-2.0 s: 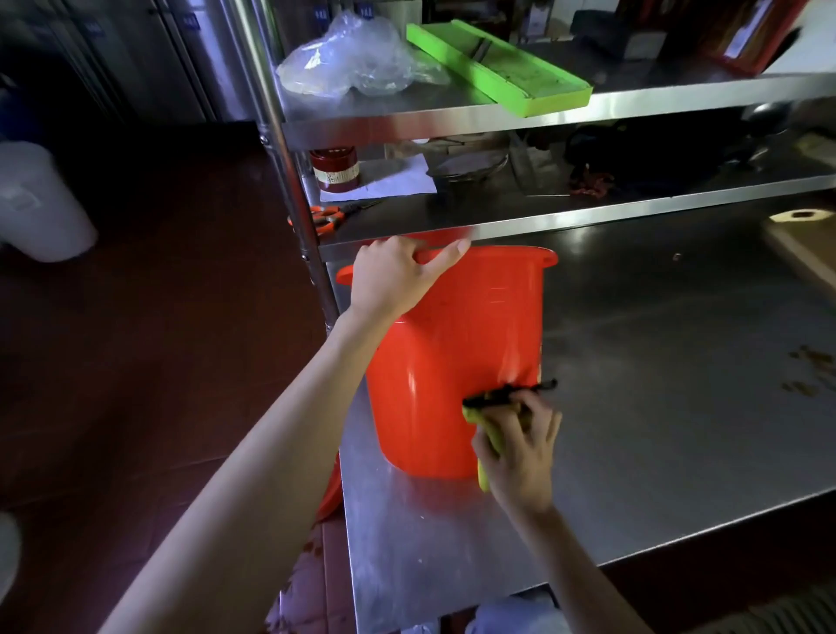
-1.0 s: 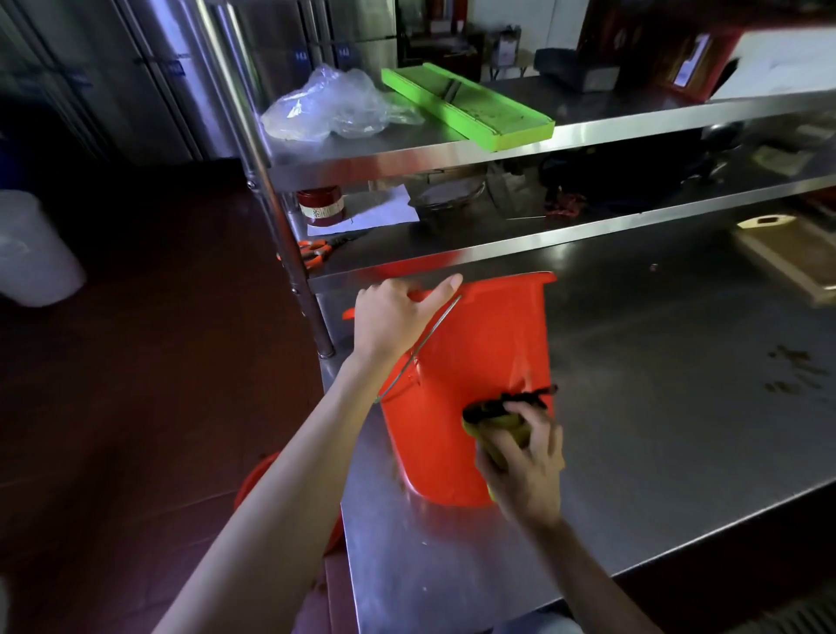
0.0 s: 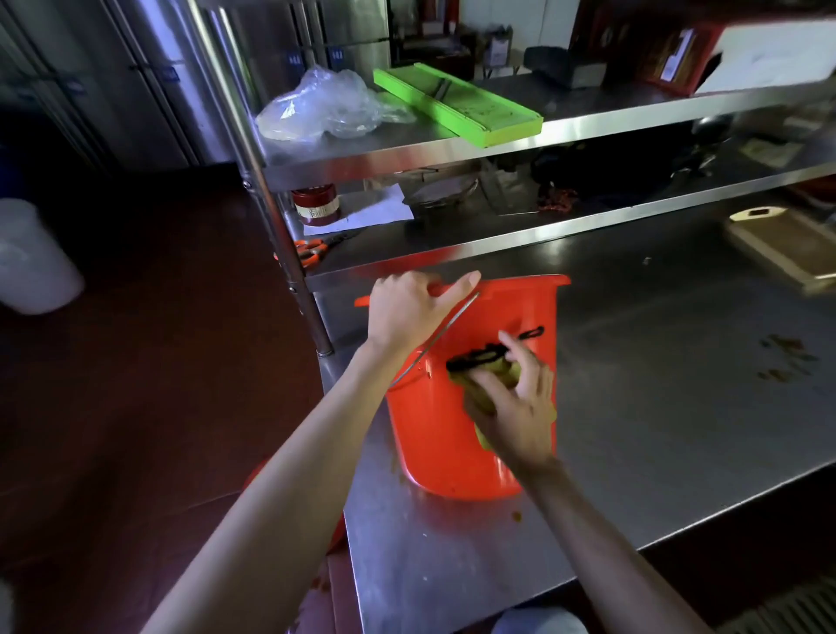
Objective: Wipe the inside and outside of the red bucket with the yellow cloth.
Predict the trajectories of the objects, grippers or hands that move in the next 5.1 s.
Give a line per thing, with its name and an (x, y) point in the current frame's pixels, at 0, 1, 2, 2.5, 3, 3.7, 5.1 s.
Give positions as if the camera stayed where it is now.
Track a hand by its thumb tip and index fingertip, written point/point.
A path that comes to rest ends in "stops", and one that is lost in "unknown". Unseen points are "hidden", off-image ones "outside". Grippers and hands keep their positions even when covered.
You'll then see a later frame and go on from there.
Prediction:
red bucket with wire handle: (468, 386) (457, 399) (452, 401) (436, 394) (432, 378) (451, 390) (474, 375)
yellow cloth with black trim: (489, 383) (485, 362) (501, 348) (476, 383) (471, 451) (481, 403) (497, 421)
left hand: (474, 275)/(418, 314) (453, 269)/(423, 214) (440, 273)/(413, 316) (449, 288)/(401, 320) (434, 272)/(404, 306) (469, 275)/(430, 309) (469, 263)/(435, 297)
right hand: (466, 387)/(465, 375) (465, 355)/(469, 343) (485, 343)/(488, 333) (458, 379)/(459, 366) (458, 453)/(453, 442) (463, 398)/(460, 387) (481, 420)/(474, 410)

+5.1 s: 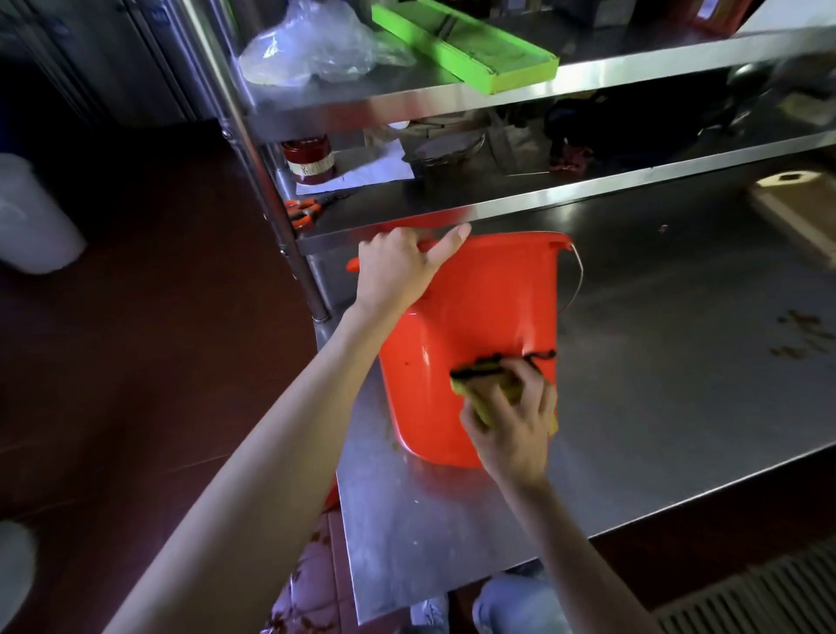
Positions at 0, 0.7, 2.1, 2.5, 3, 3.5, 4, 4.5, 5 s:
red bucket with wire handle: (468, 346) (475, 342) (442, 334) (435, 322) (440, 329) (451, 359) (465, 353) (448, 348) (455, 327)
yellow cloth with black trim: (491, 395) (502, 433) (472, 378) (466, 388) (465, 376) (483, 307) (521, 290) (485, 402) (483, 395)
left hand: (465, 225)/(429, 263) (479, 220)/(439, 262) (449, 217)/(415, 254) (429, 208)/(396, 249) (435, 211)/(401, 256) (472, 235)/(435, 273) (452, 250)/(431, 267) (457, 240)/(415, 270) (460, 229)/(432, 262)
right hand: (474, 393)/(467, 383) (489, 431)/(485, 416) (453, 374)/(444, 364) (451, 395)/(441, 384) (458, 379)/(440, 372) (455, 298)/(461, 295) (511, 272)/(518, 262) (470, 397)/(465, 384) (466, 395)/(459, 378)

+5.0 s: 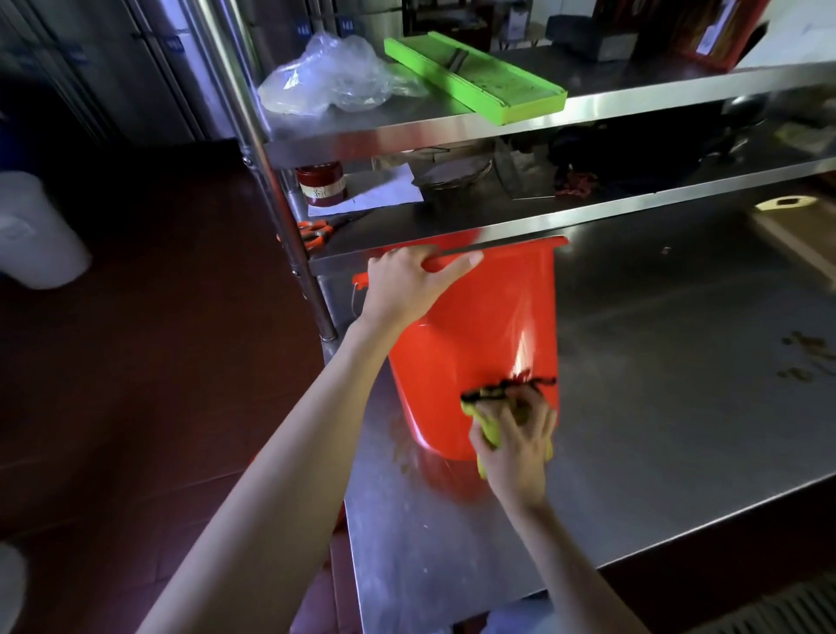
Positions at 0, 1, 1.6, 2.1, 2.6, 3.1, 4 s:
red bucket with wire handle: (470, 350) (470, 360) (484, 357) (463, 351) (471, 345) (467, 337) (480, 366)
yellow cloth with black trim: (496, 418) (511, 315) (544, 309) (502, 401) (495, 392) (487, 371) (538, 320)
left hand: (476, 254)/(447, 287) (492, 264)/(442, 291) (470, 265)/(438, 287) (483, 243)/(449, 264) (497, 233)/(463, 255) (482, 225)/(448, 257) (438, 244)/(424, 284)
right hand: (479, 418)/(473, 401) (495, 313)/(492, 305) (533, 288)/(539, 281) (488, 394)/(486, 378) (486, 385)/(483, 375) (481, 360)/(481, 350) (529, 302)/(538, 294)

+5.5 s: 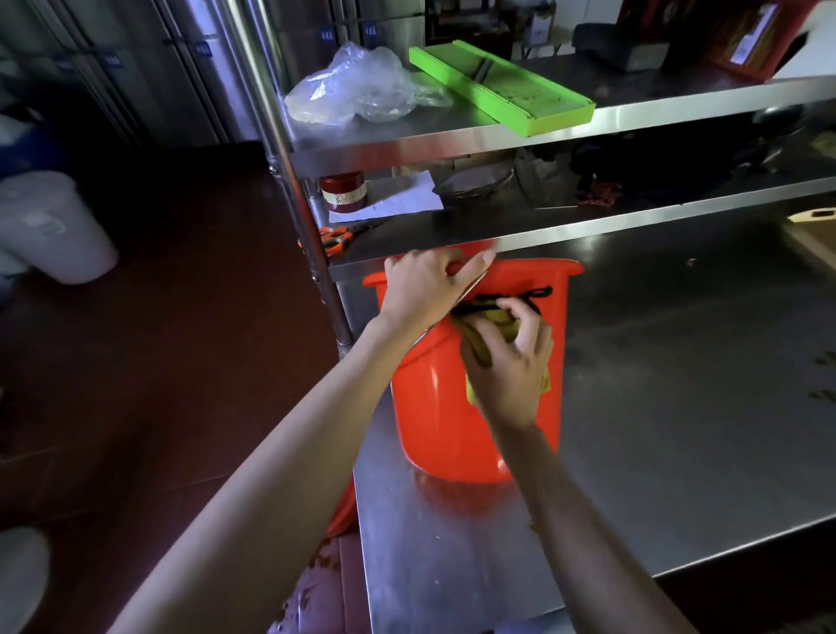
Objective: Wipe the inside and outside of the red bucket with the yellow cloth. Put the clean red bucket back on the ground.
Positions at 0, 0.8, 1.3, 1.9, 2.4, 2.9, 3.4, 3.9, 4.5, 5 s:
red bucket with wire handle: (470, 370) (456, 344) (466, 365) (473, 362) (471, 355) (463, 364) (469, 392) (480, 408) (341, 487) (172, 557)
yellow cloth with black trim: (494, 337) (480, 407) (516, 300) (506, 378) (470, 423) (557, 464) (552, 308) (612, 405) (524, 581) outside
left hand: (485, 251)/(451, 287) (445, 228)/(419, 263) (465, 247)/(445, 269) (495, 245)/(461, 274) (488, 249)/(456, 277) (469, 264)/(444, 281) (423, 305)/(404, 352) (401, 385)/(345, 369) outside/(167, 579) outside
right hand: (469, 328)/(467, 321) (469, 406)/(458, 395) (511, 279)/(513, 269) (494, 369)/(489, 359) (452, 433)/(441, 424) (565, 427)/(568, 414) (538, 264)/(555, 259) (599, 348)/(629, 335) (471, 518)/(480, 490) outside/(275, 573)

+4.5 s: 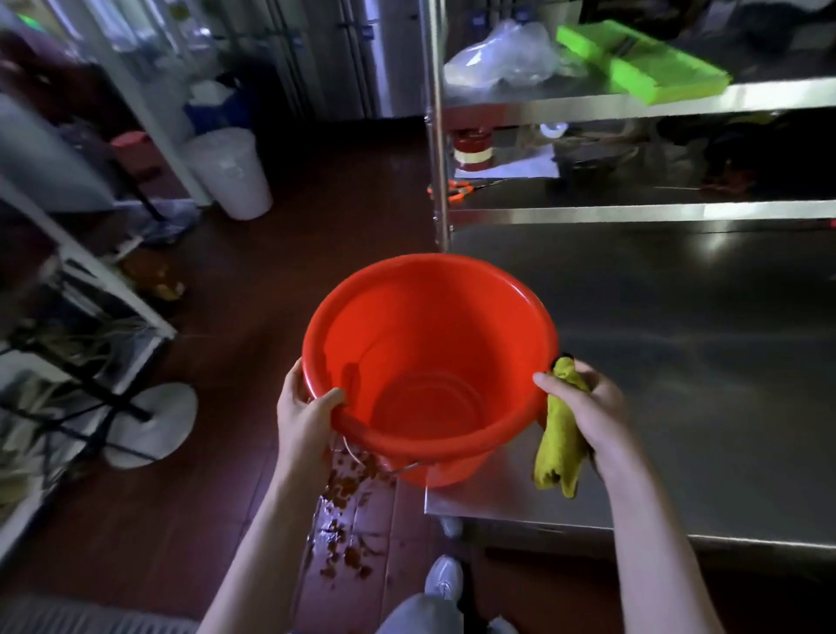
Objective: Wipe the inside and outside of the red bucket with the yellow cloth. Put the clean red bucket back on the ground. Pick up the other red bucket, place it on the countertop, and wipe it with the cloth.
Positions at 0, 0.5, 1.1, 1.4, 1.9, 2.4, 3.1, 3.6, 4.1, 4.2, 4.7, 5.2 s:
red bucket with wire handle: (430, 366) (265, 386) (289, 440) (324, 471) (357, 504) (365, 510) (361, 503) stops
red bucket with wire handle: (378, 398) (378, 398) (378, 398) (378, 398) (378, 398) (378, 398) (378, 398) (377, 405) (311, 366) (292, 360) (310, 330) (508, 343)
yellow cloth with black trim: (562, 431) (389, 443) (350, 514) (372, 542) (395, 569) (398, 575) (401, 471) (400, 461) (334, 446) (316, 451) (319, 465) (541, 493)
left hand: (346, 403)/(325, 359) (191, 426)/(178, 384) (230, 445)/(229, 437) (267, 473)/(270, 469) (309, 499)/(312, 505) (316, 507)/(319, 510) (355, 434)/(346, 432) (357, 435)/(345, 422) (278, 406)/(266, 388) (255, 408)/(242, 387) (250, 374)/(236, 344) (431, 373)/(410, 339)
right hand: (531, 377)/(542, 366) (342, 417)/(376, 401) (325, 491)/(355, 486) (354, 522)/(375, 517) (379, 548)/(406, 543) (388, 553)/(411, 546) (392, 445)/(413, 444) (391, 439)/(412, 441) (323, 409)/(360, 418) (302, 413)/(344, 422) (309, 414)/(357, 422) (538, 431)/(562, 439)

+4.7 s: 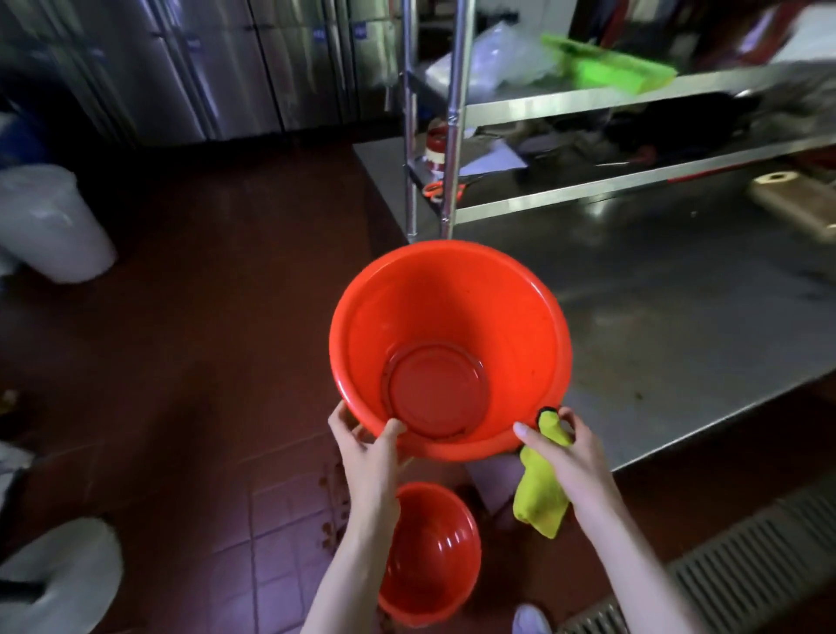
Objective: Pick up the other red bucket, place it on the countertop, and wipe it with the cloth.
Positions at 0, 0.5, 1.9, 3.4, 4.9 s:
red bucket with wire handle: (451, 350) (637, 303) (693, 267) (693, 267) (659, 294)
yellow cloth with black trim: (542, 480) (734, 409) (714, 276) (794, 243) (760, 279)
left hand: (399, 424)/(360, 398) (598, 348)/(558, 326) (718, 259)/(693, 248) (812, 192)/(771, 207) (588, 239)/(559, 248)
right hand: (516, 431)/(535, 425) (714, 361)/(714, 364) (758, 250)/(707, 263) (825, 229)/(826, 199) (780, 269)/(774, 258)

